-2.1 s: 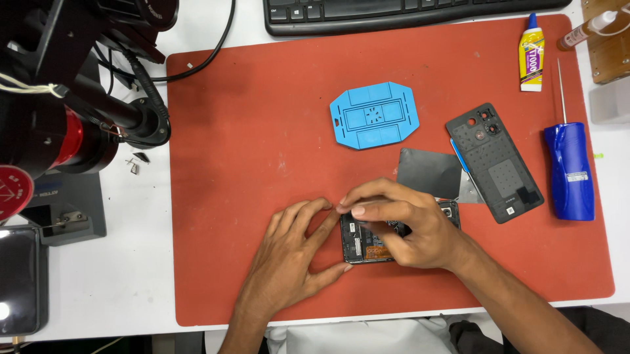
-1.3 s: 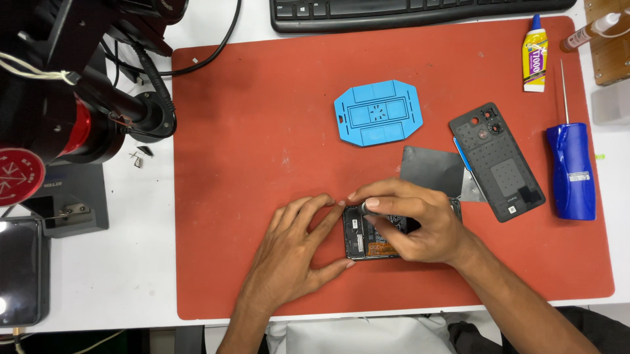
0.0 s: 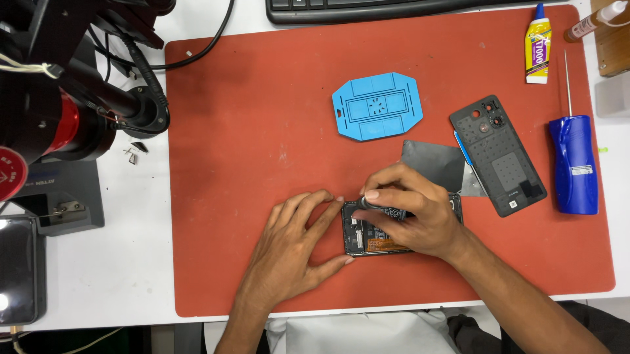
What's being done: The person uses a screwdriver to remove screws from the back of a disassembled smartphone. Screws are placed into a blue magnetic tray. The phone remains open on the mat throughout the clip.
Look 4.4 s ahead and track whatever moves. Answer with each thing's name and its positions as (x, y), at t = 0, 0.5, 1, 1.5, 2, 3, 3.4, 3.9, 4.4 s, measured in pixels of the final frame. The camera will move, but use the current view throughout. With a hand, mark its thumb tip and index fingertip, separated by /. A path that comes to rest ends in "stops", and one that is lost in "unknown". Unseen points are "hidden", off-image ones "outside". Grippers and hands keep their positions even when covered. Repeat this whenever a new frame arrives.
black precision screwdriver: (366, 202) (364, 202) (364, 202) (362, 203) (371, 196) (370, 198) (375, 198) stops
left hand: (352, 254)/(342, 200) (352, 255)/(341, 200) (352, 255)/(340, 201) (351, 256)/(340, 201) (349, 256)/(337, 203) (341, 252)/(335, 208) (338, 253)/(332, 210) stops
right hand: (355, 214)/(370, 194) (365, 206)/(367, 193) (367, 210)/(365, 195) (369, 208)/(362, 195) (361, 208)/(377, 186) (371, 208)/(373, 191) (365, 213)/(383, 191) (369, 211)/(387, 192) (377, 204)/(385, 189)

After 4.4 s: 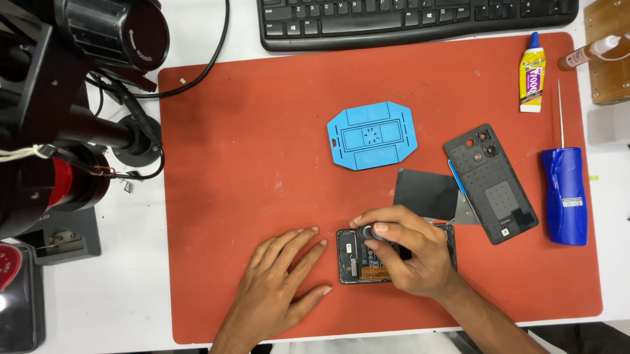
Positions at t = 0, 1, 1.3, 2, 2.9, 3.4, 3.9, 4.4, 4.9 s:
black precision screwdriver: (369, 232) (370, 229) (372, 226) (384, 209) (340, 197) (339, 190) (360, 172) (412, 85) (411, 99)
opened smartphone with exposed battery: (397, 254) (397, 254) (395, 256) (386, 253) (363, 239) stops
left hand: (329, 283)/(324, 242) (335, 283)/(325, 243) (345, 286)/(334, 228) (344, 285)/(331, 228) (320, 269)/(311, 214) (324, 270)/(309, 210) (317, 274)/(303, 210) (312, 268)/(300, 212) (313, 267)/(302, 209)
right hand: (369, 238)/(376, 230) (363, 240)/(375, 225) (367, 237)/(382, 217) (380, 226)/(400, 192) (334, 216)/(348, 174) (332, 209)/(347, 165) (350, 193)/(375, 146) (393, 100)/(438, 45) (394, 111)/(441, 58)

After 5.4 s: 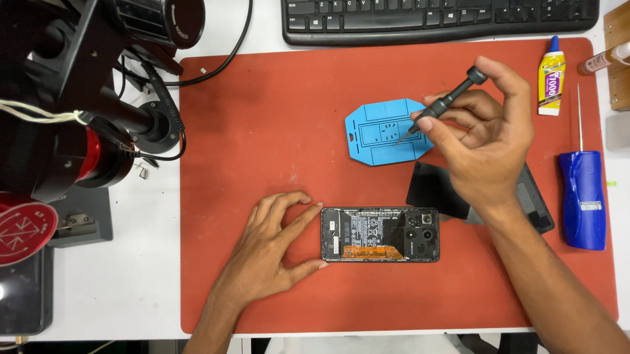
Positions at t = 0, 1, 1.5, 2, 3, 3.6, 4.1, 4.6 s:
black precision screwdriver: (442, 104) (340, 206) (333, 226) (331, 237) (331, 233) (327, 235) (327, 223) (326, 224)
left hand: (326, 261)/(322, 205) (329, 264)/(321, 209) (329, 264)/(323, 208) (329, 265)/(323, 209) (342, 271)/(326, 210) (341, 261)/(326, 214) (338, 256)/(324, 207) (336, 253)/(323, 208)
right hand: (422, 120)/(476, 67) (330, 226)/(343, 185) (324, 245)/(331, 223) (326, 242)/(326, 235) (336, 245)/(326, 232) (328, 248)/(318, 233) (326, 243)/(320, 221) (323, 238)/(319, 221)

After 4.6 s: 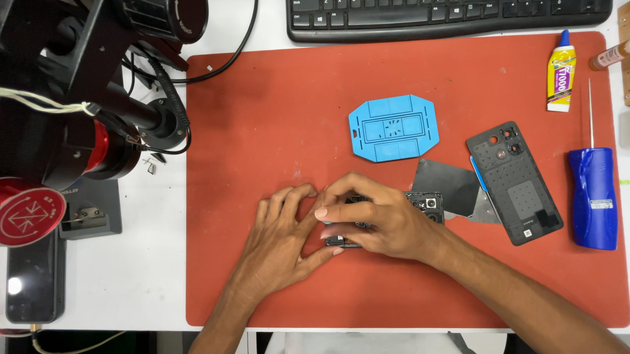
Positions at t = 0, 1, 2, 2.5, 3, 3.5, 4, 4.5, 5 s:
black precision screwdriver: (329, 217) (327, 218) (324, 217) (326, 219) (323, 219) (336, 200) (414, 121) (432, 85) (416, 131)
right hand: (326, 231)/(322, 213) (336, 223)/(323, 216) (334, 223)/(322, 216) (349, 216)/(322, 220) (339, 217)/(318, 213) (342, 208)/(329, 184) (406, 146)/(434, 87) (422, 102)/(459, 43) (401, 158)/(446, 92)

